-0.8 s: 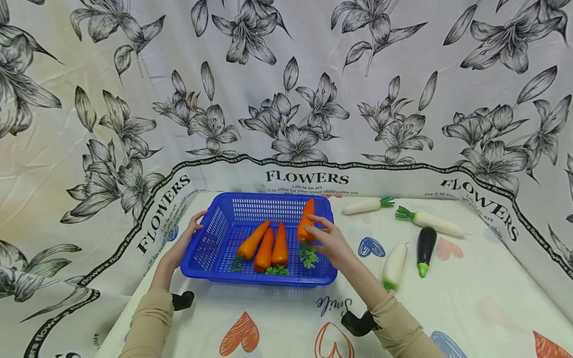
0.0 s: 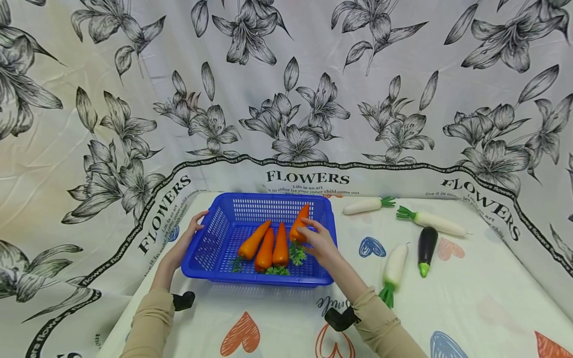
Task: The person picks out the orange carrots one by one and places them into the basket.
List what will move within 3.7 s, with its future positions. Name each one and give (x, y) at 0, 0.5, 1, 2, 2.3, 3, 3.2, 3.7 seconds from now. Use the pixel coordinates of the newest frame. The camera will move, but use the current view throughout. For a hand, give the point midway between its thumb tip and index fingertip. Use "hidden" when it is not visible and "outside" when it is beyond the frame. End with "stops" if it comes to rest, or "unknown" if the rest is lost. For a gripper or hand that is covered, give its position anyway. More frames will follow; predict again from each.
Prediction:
orange carrot with green leaves: (299, 226) (296, 231) (292, 235) (292, 245) stops
right hand: (293, 224) (289, 229) (283, 232) (284, 247) (284, 250) (287, 250) (287, 248) (288, 242)

